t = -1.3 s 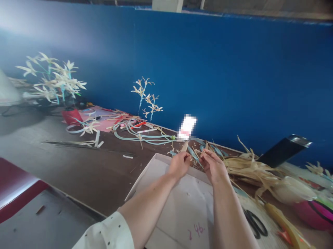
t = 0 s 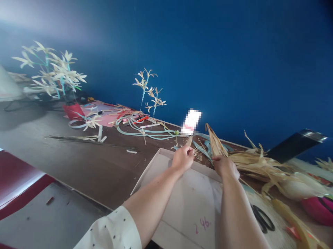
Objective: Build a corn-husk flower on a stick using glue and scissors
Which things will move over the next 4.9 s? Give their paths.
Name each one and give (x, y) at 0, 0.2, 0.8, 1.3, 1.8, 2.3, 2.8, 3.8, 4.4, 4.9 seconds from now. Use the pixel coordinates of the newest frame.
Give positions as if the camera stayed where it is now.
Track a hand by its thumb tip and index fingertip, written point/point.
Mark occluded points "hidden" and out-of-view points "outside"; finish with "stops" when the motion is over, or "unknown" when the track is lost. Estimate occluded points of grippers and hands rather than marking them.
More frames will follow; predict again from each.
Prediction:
narrow corn husk strip: (189, 142) (188, 142) (188, 141) (187, 142) (186, 141) (192, 139) (202, 145) (199, 145) stops
broad tapered corn husk: (216, 145) (215, 145) (211, 146) (209, 143) stops
left hand: (193, 151)/(195, 154) (193, 150)/(195, 154) (192, 150)/(194, 154) (192, 151)/(195, 154) (192, 150)/(194, 154) (192, 150)/(194, 154) (192, 150)/(194, 153) (185, 145)/(188, 149) (185, 145)/(187, 149) (179, 143)/(182, 145)
right hand: (213, 161)/(212, 158) (215, 160)/(213, 157) (217, 155)/(216, 151) (208, 158)/(206, 156) (208, 157)/(208, 158) (214, 157)/(213, 158) (215, 157)/(213, 153) (205, 149)/(205, 150) (204, 150)/(203, 146) (203, 153)/(201, 151)

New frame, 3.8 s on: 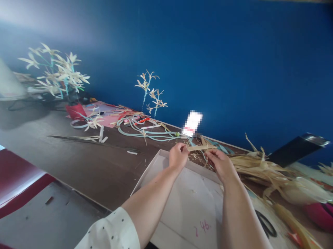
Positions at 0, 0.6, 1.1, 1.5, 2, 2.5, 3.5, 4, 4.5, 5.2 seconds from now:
thin stick with husk bud: hidden hidden hidden (178, 142) (173, 143) (172, 144) (171, 143) (177, 141) (170, 141) (183, 146)
left hand: (186, 146)/(188, 151) (186, 146)/(188, 151) (180, 145)/(182, 147) (175, 147)/(178, 149) (171, 146)/(173, 147) (171, 145)/(173, 146) (169, 144)/(171, 144) (174, 142)/(177, 143) (169, 140)/(171, 141) (183, 146)/(185, 148)
right hand: (206, 151)/(205, 152) (205, 152)/(204, 149) (204, 156)/(202, 153) (199, 160)/(197, 162) (191, 156)/(190, 157) (181, 154)/(181, 155) (194, 150)/(193, 149) (196, 149)/(193, 151) (196, 152)/(193, 149) (195, 148)/(193, 140)

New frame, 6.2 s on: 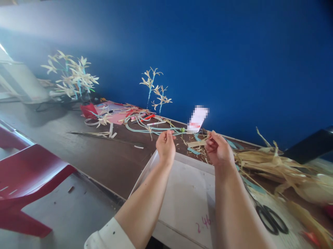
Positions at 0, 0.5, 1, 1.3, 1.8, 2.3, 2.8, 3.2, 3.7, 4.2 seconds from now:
thin stick with husk bud: (178, 134) (184, 143) (182, 143) (182, 143) hidden hidden hidden hidden hidden hidden
left hand: (170, 131)/(175, 133) (188, 151)/(189, 154) (189, 157)/(189, 159) (187, 160)/(190, 161) (185, 163)/(187, 164) (186, 180)/(187, 182) (188, 187)/(190, 180) (187, 178)/(189, 179) (142, 153)/(144, 154) (145, 155)/(146, 158)
right hand: (213, 132)/(211, 135) (213, 132)/(213, 133) (220, 142)/(220, 144) (219, 144)/(219, 146) (225, 146)/(226, 152) (225, 146)/(227, 153) (222, 146)/(224, 152) (214, 145)/(216, 151) stops

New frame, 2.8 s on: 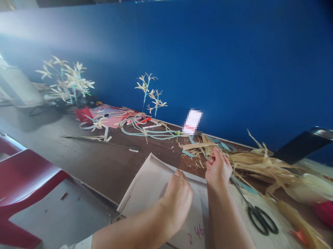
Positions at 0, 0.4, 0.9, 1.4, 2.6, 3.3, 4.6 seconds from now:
left hand: (182, 190)/(183, 182) (180, 181)/(183, 181) (136, 156)/(138, 157) (140, 159)/(140, 161) (141, 153)/(141, 153) (138, 159)/(140, 158) (200, 146)/(205, 145)
right hand: (214, 148)/(216, 154) (206, 147)/(209, 153) (209, 147)/(210, 153) (208, 147)/(210, 153) (205, 147)/(208, 152) (206, 148)/(209, 153) (207, 146)/(206, 149)

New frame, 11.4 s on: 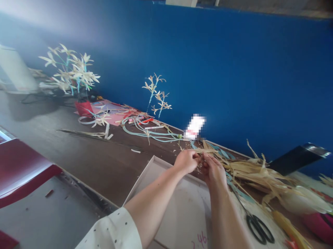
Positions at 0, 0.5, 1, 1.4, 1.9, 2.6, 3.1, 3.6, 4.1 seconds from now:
left hand: (201, 159)/(200, 161) (204, 161)/(200, 159) (204, 161)/(204, 161) (204, 160)/(205, 160) (203, 160)/(202, 160) (208, 157)/(205, 163) (205, 159)/(202, 163) (202, 159)/(200, 163) (201, 159)/(200, 163)
right hand: (204, 153)/(203, 154) (209, 153)/(209, 153) (212, 154)/(211, 153) (212, 154)/(212, 154) (213, 153)/(212, 155) (210, 152)/(210, 154) (207, 153)/(206, 153) (206, 154)/(204, 152) (204, 155)/(204, 151)

